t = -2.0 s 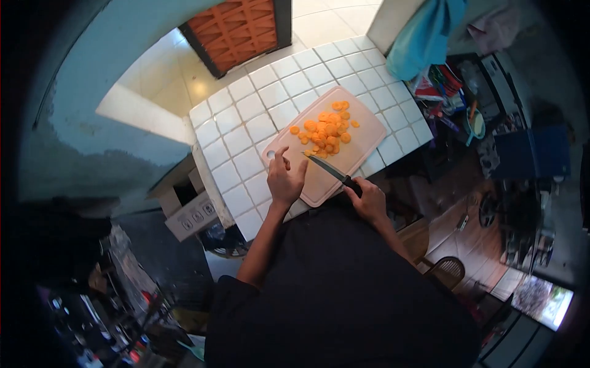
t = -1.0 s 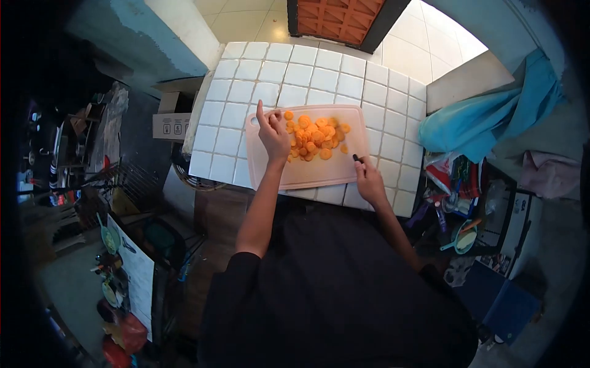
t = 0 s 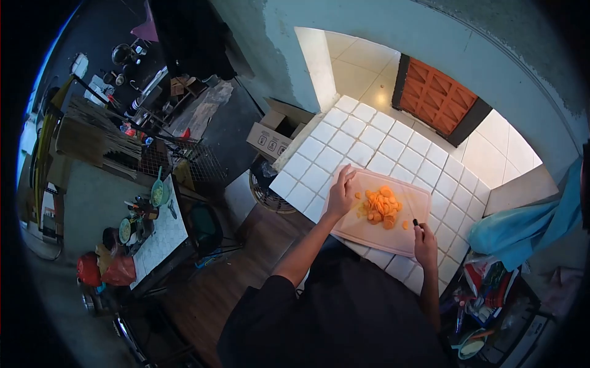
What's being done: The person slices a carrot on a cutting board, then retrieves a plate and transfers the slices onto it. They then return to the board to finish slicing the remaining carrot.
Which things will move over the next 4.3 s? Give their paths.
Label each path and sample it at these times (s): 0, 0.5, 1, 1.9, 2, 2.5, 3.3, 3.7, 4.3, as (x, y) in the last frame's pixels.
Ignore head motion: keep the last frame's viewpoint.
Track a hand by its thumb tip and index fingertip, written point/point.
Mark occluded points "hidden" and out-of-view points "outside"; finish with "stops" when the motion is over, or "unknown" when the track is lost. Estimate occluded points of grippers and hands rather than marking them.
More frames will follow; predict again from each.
left hand: (349, 181)/(350, 164) (351, 191)/(352, 180) (349, 200)/(345, 186) (381, 211)/(374, 190) (384, 210)/(377, 190) (383, 202)/(385, 189) (350, 191)/(354, 179) (350, 196)/(352, 191) (359, 200)/(359, 194)
right hand: (416, 228)/(416, 229) (417, 233)/(424, 228) (386, 207)/(395, 194) (382, 213)/(386, 201) (382, 213)/(388, 202) (390, 217)/(396, 207) (387, 219)/(398, 213) (383, 231)/(397, 227) (372, 248)/(396, 251)

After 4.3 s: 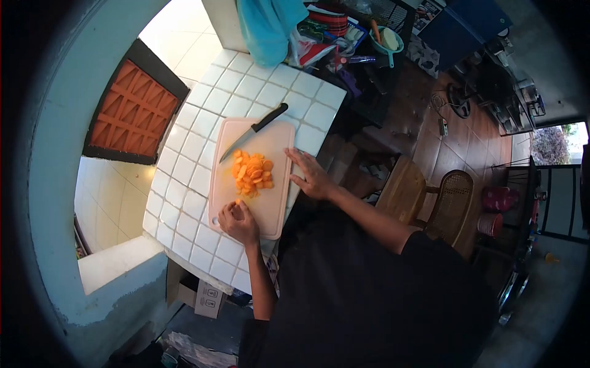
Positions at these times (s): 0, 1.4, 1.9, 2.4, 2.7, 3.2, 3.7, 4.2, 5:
left hand: (240, 203)/(234, 203) (432, 308)/(424, 311) (463, 286)/(452, 293) (494, 240)/(490, 248) (507, 210)/(504, 217) (518, 164)/(516, 167) (533, 144)/(531, 145) (528, 129)/(527, 130) (502, 100)/(501, 98)
right hand: (290, 178)/(289, 150) (433, 323)/(429, 319) (457, 301)/(453, 297) (494, 259)/(491, 257) (503, 228)/(500, 226) (525, 177)/(523, 176) (529, 161)/(526, 159) (530, 142)/(529, 141) (506, 131)/(505, 130)

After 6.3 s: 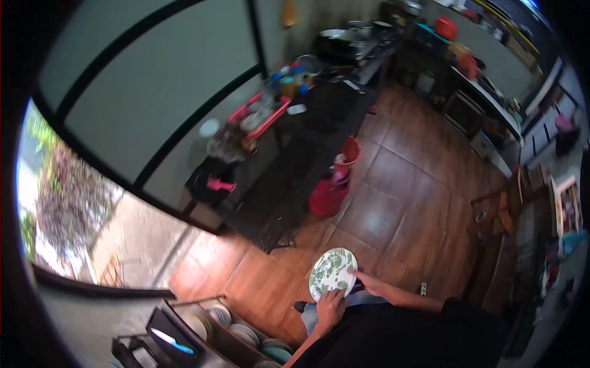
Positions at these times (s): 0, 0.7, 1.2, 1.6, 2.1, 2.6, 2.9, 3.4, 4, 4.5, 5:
green and white patterned plate: (333, 274) (455, 171) (475, 142) (497, 130) (518, 131) (528, 137) (537, 150) (550, 166) (559, 183) (561, 201) (559, 205)
left hand: (345, 299)/(345, 290) (451, 194)/(462, 186) (471, 150)/(478, 147) (488, 140)/(494, 138) (510, 135)/(515, 134) (521, 137)/(525, 139) (531, 149)/(534, 151) (544, 164)/(547, 166) (554, 179)/(556, 182) (557, 200)/(559, 202) (555, 203)/(557, 206)
right hand: (352, 271)/(345, 270) (458, 195)/(449, 187) (474, 164)/(470, 158) (494, 153)/(489, 147) (512, 151)/(509, 147) (527, 150)/(525, 147) (533, 164)/(531, 161) (545, 175)/(545, 173) (555, 194)/(553, 194) (555, 206)/(558, 211) (554, 208)/(556, 209)

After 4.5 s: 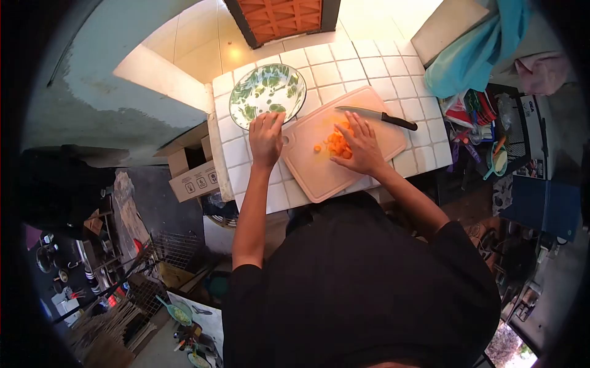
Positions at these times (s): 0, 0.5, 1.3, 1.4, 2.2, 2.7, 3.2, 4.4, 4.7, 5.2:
handful of round carrot slices: (341, 142) (343, 141) (278, 90) (274, 96) stops
small pile of carrot slices: hidden hidden (348, 144) (348, 144) (328, 140) (332, 141) (320, 143) (301, 145) stops
carrot end piece: (317, 149) (317, 149) (317, 149) (317, 149) (317, 149) (304, 151) (292, 154) (280, 153) stops
left hand: (278, 128)/(283, 114) (287, 128)/(294, 111) (316, 154)/(312, 146) (312, 155)/(308, 147) (317, 160)/(313, 144) (304, 154)/(296, 143) (294, 156)/(289, 147) (282, 157)/(276, 151) stops
right hand: (334, 156)/(338, 125) (338, 151)/(335, 141) (270, 97)/(273, 91) (268, 92)/(269, 86) (337, 153)/(332, 132) (341, 142)/(335, 127) (317, 152)/(313, 133) (299, 166)/(292, 154) (303, 162)/(296, 145) (307, 154)/(308, 133)

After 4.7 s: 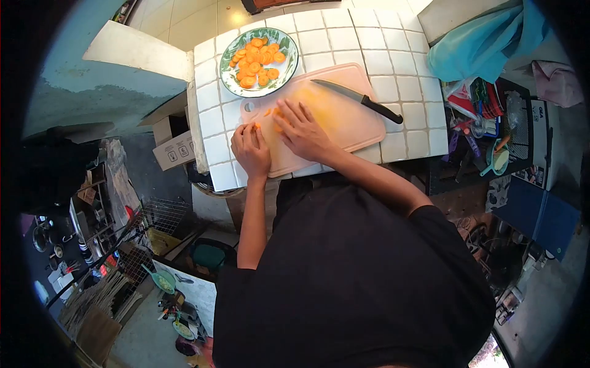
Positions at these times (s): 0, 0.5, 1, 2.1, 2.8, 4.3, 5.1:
black-handled kitchen knife: (360, 98) (360, 98) (360, 98) (360, 98) (385, 101) (352, 137) (347, 146)
carrot end piece: (256, 125) (258, 127) (259, 127) (260, 124) (291, 125) (334, 115) (332, 112)
left hand: (258, 129)/(253, 123) (260, 130)/(255, 124) (262, 130)/(256, 124) (260, 138)/(258, 128) (290, 128)/(287, 124) (335, 121)/(333, 115) (335, 121)/(335, 116)
right hand: (280, 136)/(274, 117) (285, 127)/(287, 105) (284, 130)/(283, 113) (317, 130)/(315, 116) (383, 116)/(381, 116) (356, 155)/(356, 162) (353, 159)/(353, 167)

